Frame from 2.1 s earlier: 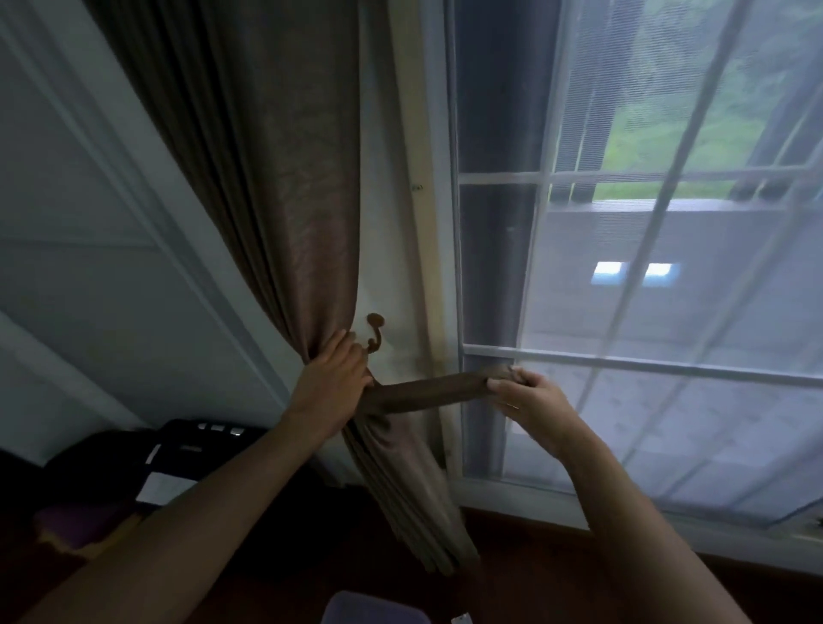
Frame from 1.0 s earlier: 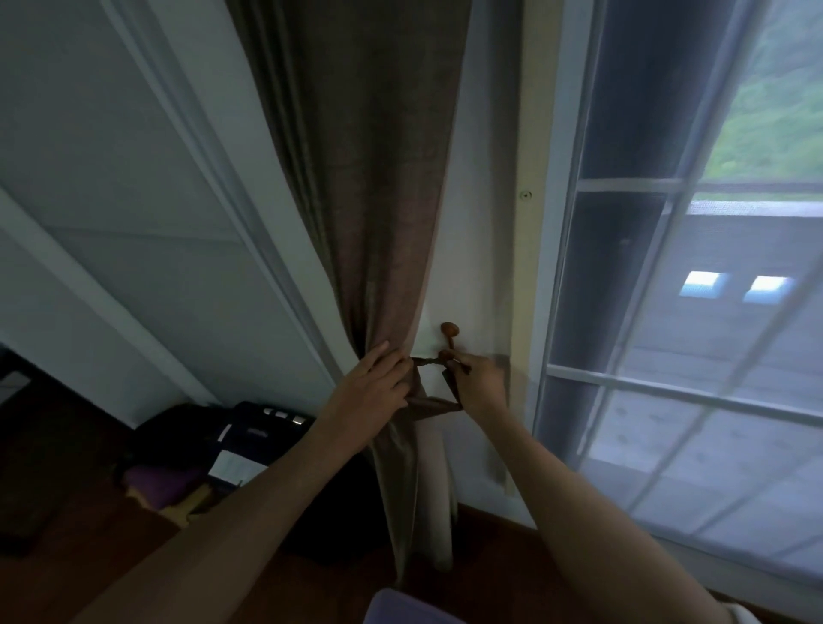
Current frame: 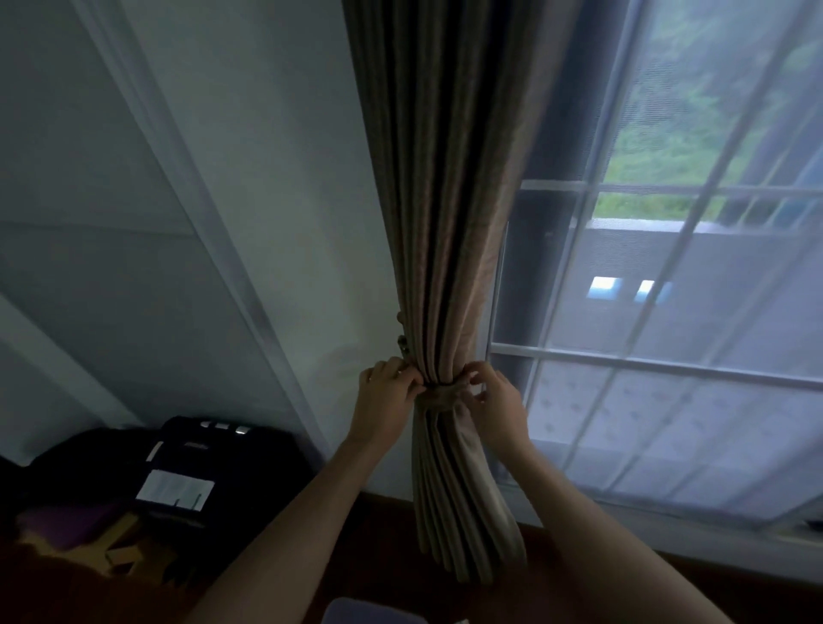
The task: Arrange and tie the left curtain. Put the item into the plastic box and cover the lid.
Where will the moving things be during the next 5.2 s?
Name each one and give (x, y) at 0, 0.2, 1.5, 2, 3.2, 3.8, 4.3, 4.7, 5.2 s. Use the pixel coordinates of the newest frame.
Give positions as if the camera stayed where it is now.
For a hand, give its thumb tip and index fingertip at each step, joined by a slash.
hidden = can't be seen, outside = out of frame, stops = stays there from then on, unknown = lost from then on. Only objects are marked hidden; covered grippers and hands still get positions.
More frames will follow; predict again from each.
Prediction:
brown pleated curtain: (447, 232) (445, 227) (448, 266) (447, 259) (465, 202) (524, 388) stops
left hand: (417, 387)/(414, 389) (413, 380)/(411, 387) (393, 381)/(402, 380) (404, 353)/(408, 337) (398, 277)/(405, 279) (329, 356)/(323, 314) (212, 491)/(186, 388) (199, 490)/(171, 403) (316, 614)/(307, 565)
right hand: (465, 391)/(463, 375) (462, 385)/(462, 367) (462, 403)/(468, 394) (466, 354)/(471, 341) (489, 289)/(483, 291) (424, 390)/(446, 365) (337, 531)/(411, 436) (306, 541)/(373, 469) outside/(411, 610)

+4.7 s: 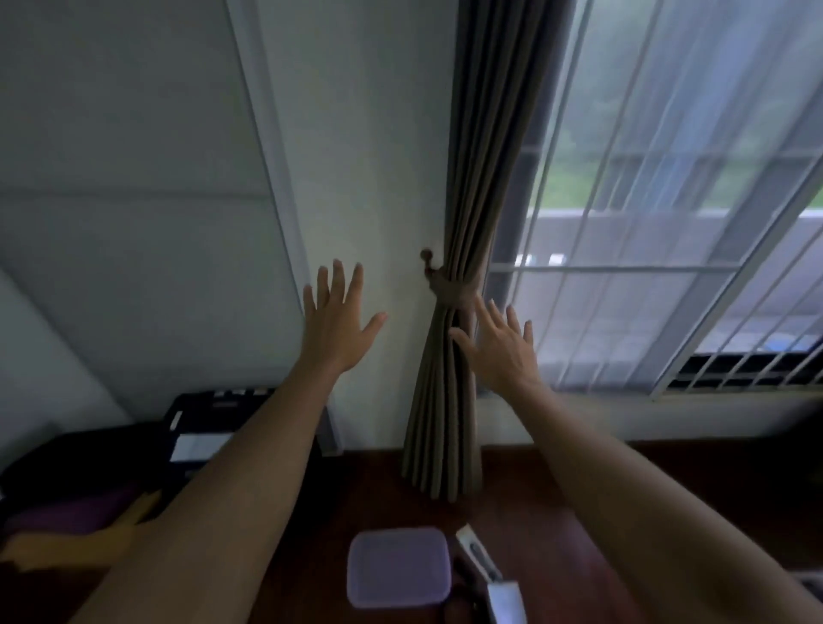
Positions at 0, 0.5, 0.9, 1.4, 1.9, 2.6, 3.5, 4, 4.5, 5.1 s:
translucent purple lid: (399, 565) (399, 565) (399, 565) (400, 570) (376, 563) outside outside stops
small white carton: (505, 602) (505, 602) (505, 602) (505, 602) (505, 602) (505, 602) (505, 602) (505, 602) (491, 578) (396, 578)
left hand: (384, 308)/(354, 261) (378, 500)/(361, 467) (371, 558)/(348, 539) (360, 568)/(346, 554) (328, 574)/(316, 563) outside (341, 563)/(339, 541) (491, 586)/(490, 571) (480, 578)/(475, 552) (383, 580)/(382, 557)
right hand: (454, 327)/(477, 291) (435, 501)/(448, 482) (433, 556)/(444, 541) (435, 562)/(449, 547) (413, 545)/(422, 529) (322, 601)/(322, 579) (370, 566)/(373, 541) (511, 600)/(525, 587) (503, 582)/(504, 576) (411, 584)/(407, 586)

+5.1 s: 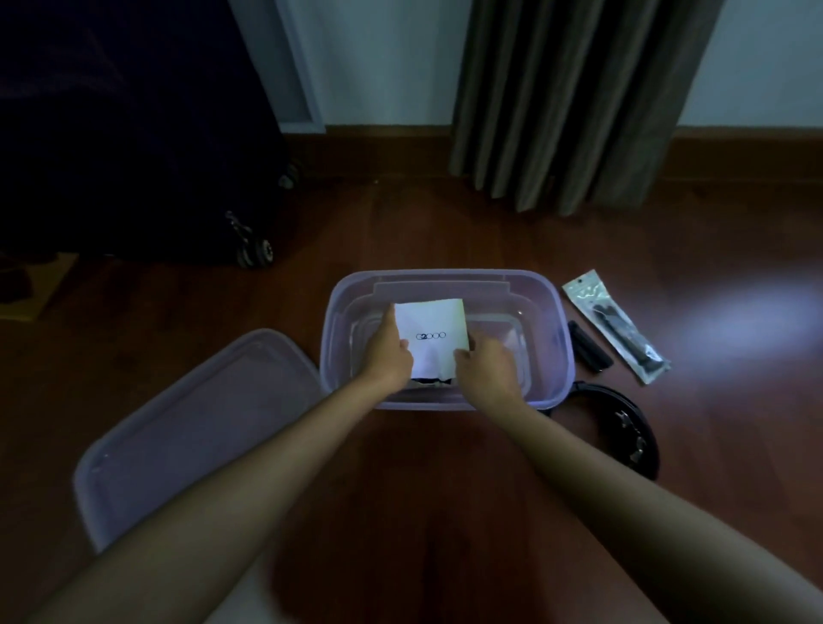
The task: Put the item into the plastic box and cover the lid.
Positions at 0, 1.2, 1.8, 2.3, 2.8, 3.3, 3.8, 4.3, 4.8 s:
small white carton: (431, 338) (387, 328) stops
small black cylindrical item: (588, 347) (600, 356) (612, 250) (469, 330) (451, 338) (434, 345) stops
coiled black belt: (607, 431) (598, 438) (656, 372) (584, 317) (590, 322) (508, 326) (490, 349) stops
left hand: (401, 342)/(400, 301) (589, 337)/(612, 330) (614, 273)/(598, 238) (479, 335)/(466, 286) (451, 336)/(448, 305) (381, 315)/(375, 286) (373, 320)/(341, 284) (376, 323)/(348, 287) (386, 329)/(373, 306)
right hand: (467, 353)/(456, 356) (618, 424)/(631, 391) (684, 378)/(689, 364) (619, 321)/(617, 308) (625, 322)/(622, 303) (547, 299)/(547, 288) (539, 334)/(530, 322) (587, 295)/(579, 292) (617, 353)/(643, 335)

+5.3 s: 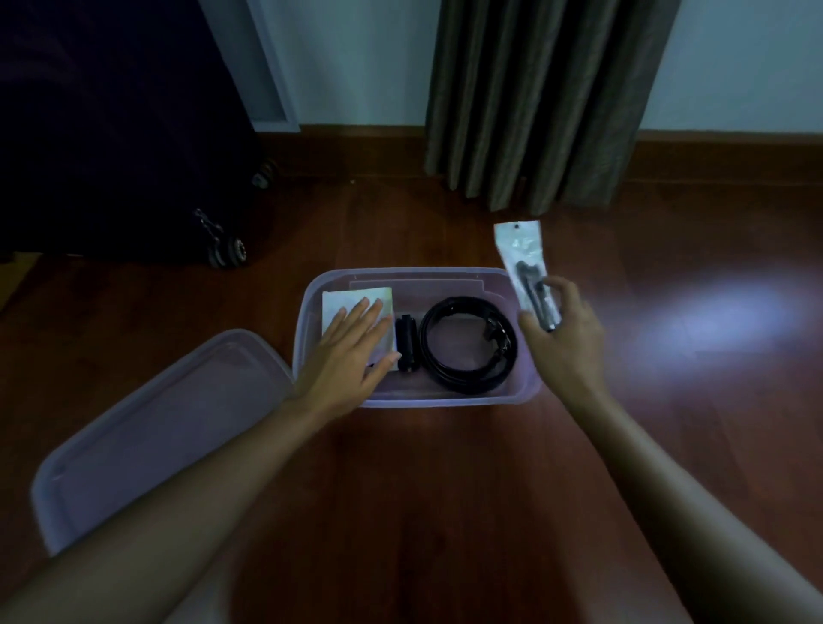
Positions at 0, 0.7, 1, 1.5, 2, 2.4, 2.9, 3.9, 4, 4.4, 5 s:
translucent purple lid: (154, 431) (154, 431) (154, 431) (154, 431) (154, 431) (170, 446) (162, 436) (428, 321) (427, 326) (424, 327) (420, 331)
white plastic packet with gadget: (529, 275) (461, 322) (461, 329) stops
left hand: (396, 351)/(386, 316) (395, 351)/(384, 312) (367, 332)/(330, 296) (364, 333)/(321, 294) (187, 393)/(117, 372) (158, 488)/(34, 497) (162, 483)/(40, 480) (358, 329)/(315, 287) (353, 331)/(315, 291) (318, 338)/(303, 291) (311, 344)/(308, 293)
right hand: (525, 313)/(543, 280) (461, 346)/(492, 313) (473, 344)/(527, 308) (472, 344)/(525, 306) (250, 356)/(285, 290) (226, 424)/(260, 358) (225, 403)/(262, 348) (492, 335)/(545, 307) (493, 343)/(546, 315) (490, 346)/(540, 316) (487, 357)/(537, 325)

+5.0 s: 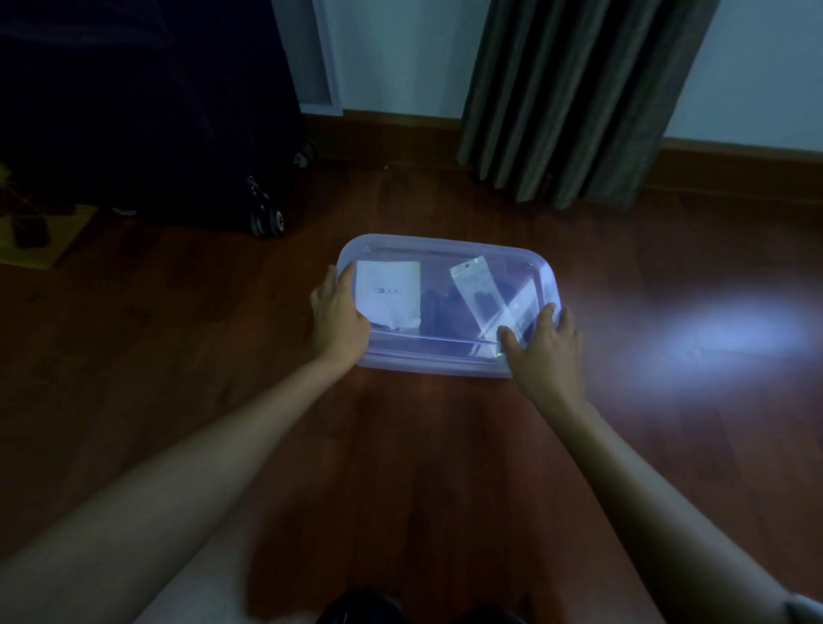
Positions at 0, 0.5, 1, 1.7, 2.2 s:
translucent purple lid: (445, 301) (446, 301) (436, 284) (389, 178) (397, 160)
translucent purple plastic box: (445, 310) (445, 310) (436, 295) (390, 192) (397, 173)
left hand: (344, 305)/(345, 259) (344, 299)/(335, 262) (378, 349)/(374, 303) (319, 218)/(324, 187) (330, 198)/(335, 162)
right hand: (505, 330)/(554, 305) (503, 387)/(550, 302) (507, 350)/(541, 295) (450, 230)/(470, 190) (447, 208)/(476, 168)

